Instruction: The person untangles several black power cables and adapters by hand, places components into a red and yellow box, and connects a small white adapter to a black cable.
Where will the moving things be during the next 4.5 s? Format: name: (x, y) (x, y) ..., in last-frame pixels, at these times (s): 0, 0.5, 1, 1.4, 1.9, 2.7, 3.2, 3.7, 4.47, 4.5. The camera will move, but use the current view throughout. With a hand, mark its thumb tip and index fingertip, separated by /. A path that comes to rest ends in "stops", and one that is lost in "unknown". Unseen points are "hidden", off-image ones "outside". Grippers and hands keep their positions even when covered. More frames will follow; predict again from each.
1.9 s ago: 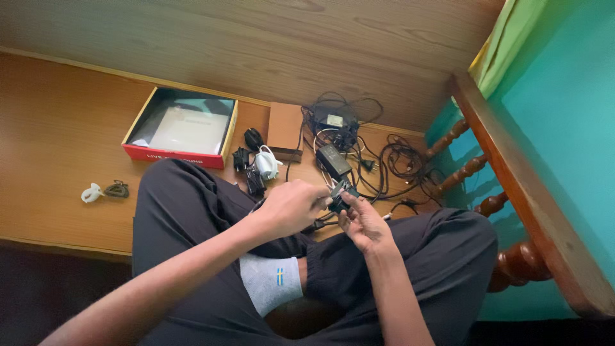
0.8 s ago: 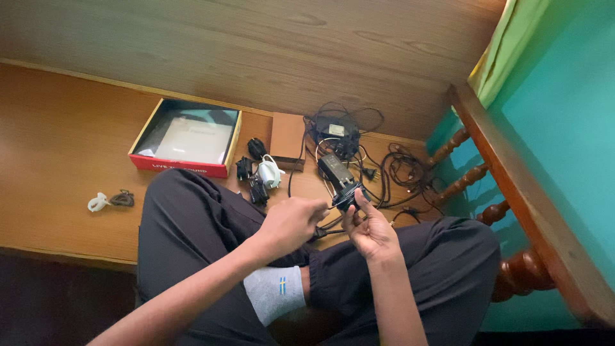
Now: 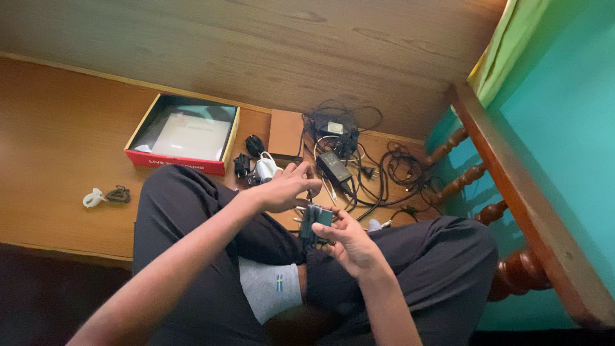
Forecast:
black adapter with wrapped cord: (316, 223) (313, 219) (311, 202) (305, 205) (300, 213) (290, 223) (293, 223) (289, 218) stops
left hand: (308, 210)/(313, 196) (298, 166)/(296, 157) (316, 209)/(313, 193) (304, 204)/(304, 193) (296, 214)/(298, 201) (291, 226)/(289, 207) (291, 219)/(291, 211) (294, 217)/(289, 207) (289, 212)/(285, 199) (289, 212)/(285, 199)
right hand: (318, 225)/(321, 208) (315, 215)/(314, 211) (316, 200)/(321, 200) (330, 195)/(326, 194) (317, 203)/(318, 196) (300, 221)/(302, 216) (299, 221)/(300, 211) (299, 221)/(299, 211) (300, 212)/(306, 209) (300, 213)/(306, 209)

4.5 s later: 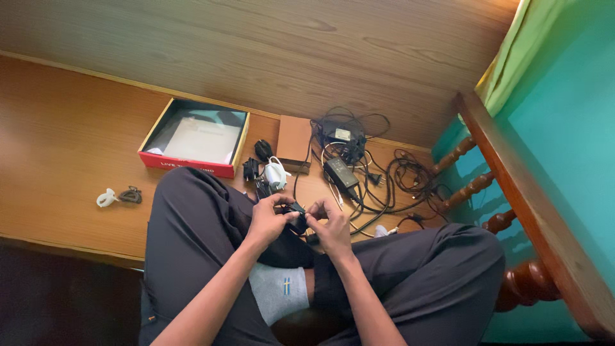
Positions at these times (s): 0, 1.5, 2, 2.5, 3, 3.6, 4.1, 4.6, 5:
black adapter with wrapped cord: (296, 217) (301, 213) (302, 212) (303, 207) (306, 193) (311, 200) (307, 194) (307, 187) (311, 188)
left hand: (297, 214)/(292, 202) (299, 207)/(292, 198) (299, 208)/(291, 198) (298, 202)/(289, 195) (296, 188)/(289, 185) (307, 199)/(296, 192) (301, 187)/(294, 185) (307, 182)/(304, 171) (297, 187)/(303, 181)
right hand: (307, 215)/(313, 212) (315, 207)/(316, 209) (314, 206)/(322, 204) (313, 201)/(317, 199) (316, 189)/(320, 187) (320, 189)/(323, 190) (320, 186)/(320, 186) (322, 185)/(320, 171) (320, 182)/(312, 177)

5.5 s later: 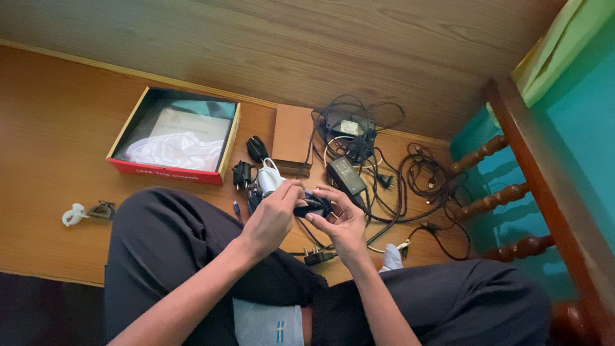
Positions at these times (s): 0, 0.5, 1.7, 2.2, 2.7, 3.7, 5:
black adapter with wrapped cord: (313, 206) (313, 207) (243, 184) (242, 190) (241, 195) (228, 211) (228, 211)
left hand: (292, 208)/(303, 194) (291, 201)/(296, 194) (239, 167)/(228, 162) (222, 150)/(213, 153) (246, 165)/(237, 159) (328, 151)/(325, 149) (351, 145)/(342, 134)
right hand: (309, 218)/(315, 193) (312, 219)/(319, 195) (227, 200)/(253, 175) (229, 211)/(250, 182) (235, 218)/(241, 186) (331, 157)/(334, 155) (364, 162)/(366, 157)

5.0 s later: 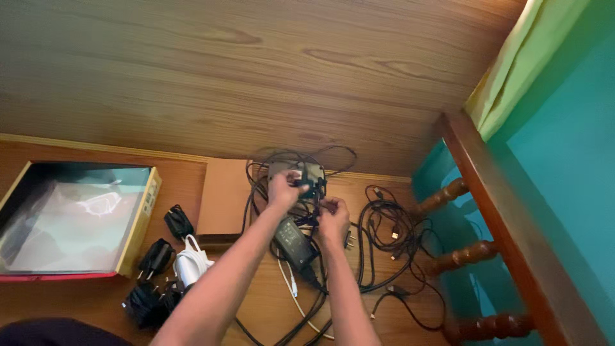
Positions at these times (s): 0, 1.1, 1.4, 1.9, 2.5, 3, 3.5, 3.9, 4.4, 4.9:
black two-pin charger with cable: (307, 185) (231, 264) (240, 283) (216, 341) (273, 253) (302, 245) (349, 233) (358, 228) (351, 228) (355, 262)
left hand: (309, 187)/(298, 175) (224, 245)/(240, 235) (233, 258)/(245, 247) (225, 254)/(228, 241) (248, 280)/(246, 277) (283, 302)/(270, 307) (271, 285)/(262, 286) (303, 306)/(287, 307) (286, 248)/(281, 250) (227, 256)/(218, 262)
right hand: (325, 208)/(326, 201) (236, 280)/(248, 248) (244, 296)/(246, 263) (230, 336)/(230, 301) (279, 248)/(288, 230) (307, 240)/(314, 226) (350, 230)/(370, 212) (355, 226)/(376, 211) (349, 223)/(364, 211) (347, 257)/(371, 226)

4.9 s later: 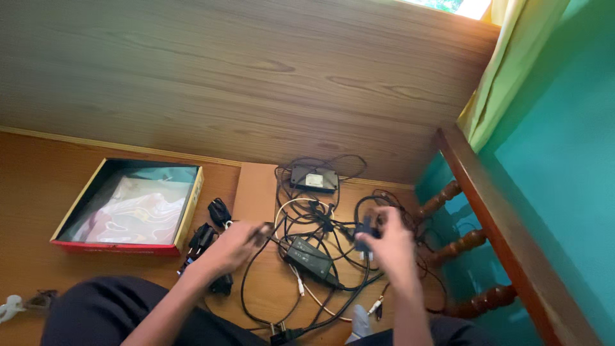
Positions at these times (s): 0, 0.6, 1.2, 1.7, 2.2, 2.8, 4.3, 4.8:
black two-pin charger with cable: (365, 237) (339, 239) (360, 225) (366, 221) (345, 224) (393, 222) (314, 224) (304, 238)
left hand: (265, 232)/(257, 238) (323, 218)/(315, 217) (304, 208)/(304, 204) (322, 206)/(318, 216) (331, 214)/(325, 209) (313, 191)/(303, 200) (306, 215)/(317, 208) (299, 212)/(309, 197)
right hand: (359, 235)/(378, 212) (339, 218)/(330, 231) (343, 216)/(350, 216) (362, 206)/(357, 211) (331, 219)/(333, 213) (375, 212)/(381, 210) (322, 228)/(327, 206) (312, 245)/(306, 219)

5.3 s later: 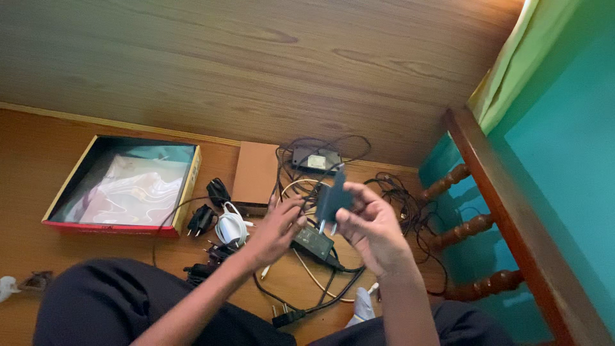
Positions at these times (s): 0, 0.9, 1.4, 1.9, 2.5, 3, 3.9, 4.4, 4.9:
black two-pin charger with cable: (332, 202) (349, 194) (327, 204) (325, 204) (320, 217) (335, 201) (328, 202) (324, 203) (335, 198)
left hand: (305, 219)/(306, 206) (315, 272)/(311, 258) (326, 170)/(320, 163) (331, 158)/(317, 153) (325, 165)/(309, 155) (300, 190)/(299, 178) (309, 240)/(313, 227) (317, 235)/(314, 232) (318, 236)/(311, 235)
right hand: (341, 214)/(342, 190) (340, 198)/(359, 183) (326, 210)/(334, 188) (336, 204)/(333, 192) (322, 218)/(327, 203) (340, 203)/(342, 189) (335, 206)/(338, 190) (330, 207)/(332, 191) (340, 201)/(347, 186)

